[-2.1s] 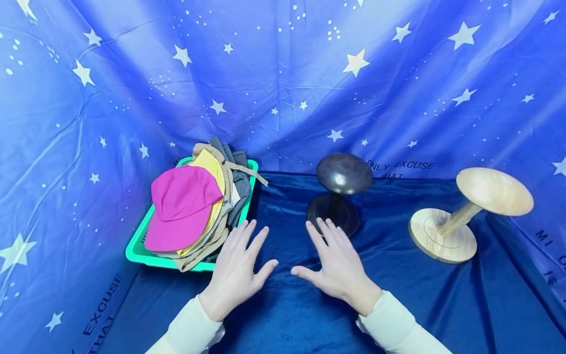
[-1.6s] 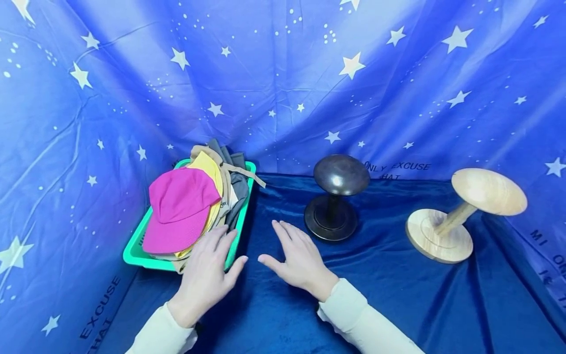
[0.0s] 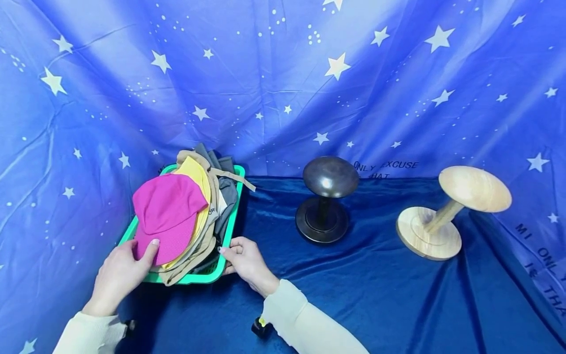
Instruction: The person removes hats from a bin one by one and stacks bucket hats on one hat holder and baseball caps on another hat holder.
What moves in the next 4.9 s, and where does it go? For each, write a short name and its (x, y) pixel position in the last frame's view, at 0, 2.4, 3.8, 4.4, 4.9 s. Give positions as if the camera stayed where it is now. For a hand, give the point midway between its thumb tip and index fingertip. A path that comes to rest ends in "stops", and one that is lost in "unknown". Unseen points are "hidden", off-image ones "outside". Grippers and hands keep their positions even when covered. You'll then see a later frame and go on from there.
magenta baseball cap: (168, 214) (189, 203) (272, 221) (316, 188) (338, 169)
left hand: (154, 245) (156, 222) (246, 240) (289, 210) (312, 183)
right hand: (227, 251) (231, 250) (317, 234) (364, 200) (382, 178)

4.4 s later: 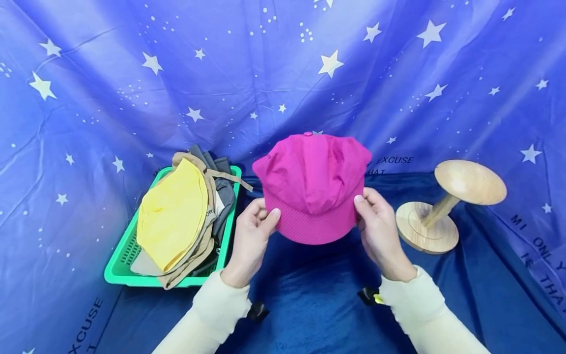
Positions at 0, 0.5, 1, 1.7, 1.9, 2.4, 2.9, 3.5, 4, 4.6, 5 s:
magenta baseball cap: (312, 186) (334, 166) (332, 173) (327, 199) (325, 204) (328, 203) (330, 204) (328, 202) (326, 183) (325, 191) (322, 201)
left hand: (286, 209) (308, 181) (309, 186) (308, 217) (308, 221) (305, 199) (296, 181) (285, 172) (289, 147) (296, 164) (295, 175)
right hand: (360, 197) (378, 174) (374, 180) (365, 213) (363, 218) (378, 203) (387, 192) (391, 172) (382, 158) (367, 167) (363, 180)

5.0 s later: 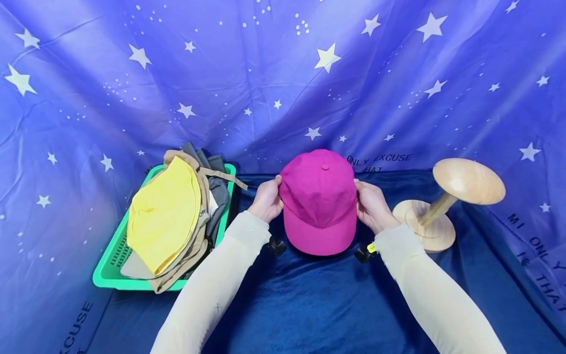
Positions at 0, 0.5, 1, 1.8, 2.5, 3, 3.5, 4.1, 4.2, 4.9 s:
left hand: (291, 174) (290, 182) (296, 214) (294, 228) (282, 257) (245, 255) (212, 253) (189, 250) (186, 250) (175, 254)
right hand: (360, 179) (361, 187) (362, 214) (362, 225) (333, 242) (298, 245) (270, 245) (242, 249) (239, 248) (223, 255)

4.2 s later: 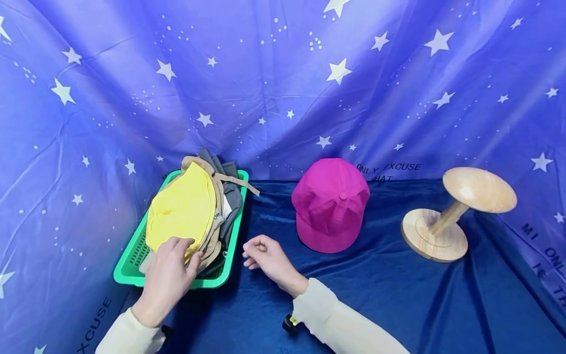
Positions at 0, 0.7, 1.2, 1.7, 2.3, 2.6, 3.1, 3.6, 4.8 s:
yellow bucket hat: (181, 213) (181, 213) (180, 214) (179, 213) (179, 211) (177, 208) (173, 210) (196, 218) (228, 243)
left hand: (202, 250) (191, 253) (188, 256) (183, 254) (170, 244) (163, 235) (178, 231) (220, 257) (291, 303)
right hand: (251, 249) (237, 256) (236, 257) (236, 254) (235, 254) (235, 253) (236, 228) (243, 206) (253, 200)

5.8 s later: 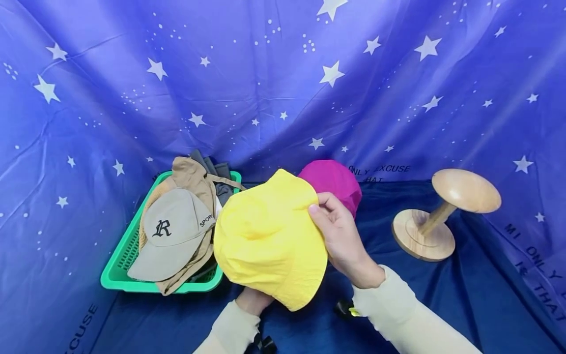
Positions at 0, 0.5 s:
yellow bucket hat: (270, 239) (303, 237)
right hand: (317, 206) (352, 212)

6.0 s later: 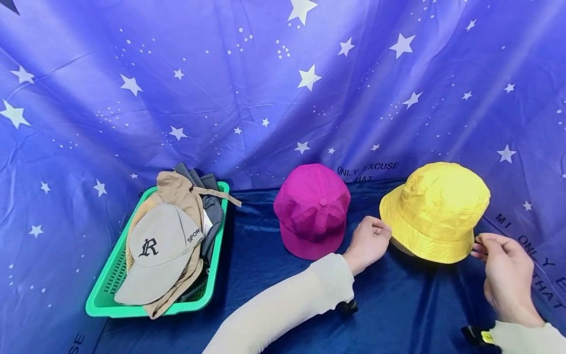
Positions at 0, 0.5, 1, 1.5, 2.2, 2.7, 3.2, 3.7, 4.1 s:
left hand: (397, 229) (401, 249) (377, 261) (345, 266) (298, 264) (263, 260) (225, 255) (173, 253) (150, 256)
right hand: (495, 236) (472, 238) (433, 247) (389, 251) (339, 245) (301, 250) (266, 253) (237, 259) (226, 266)

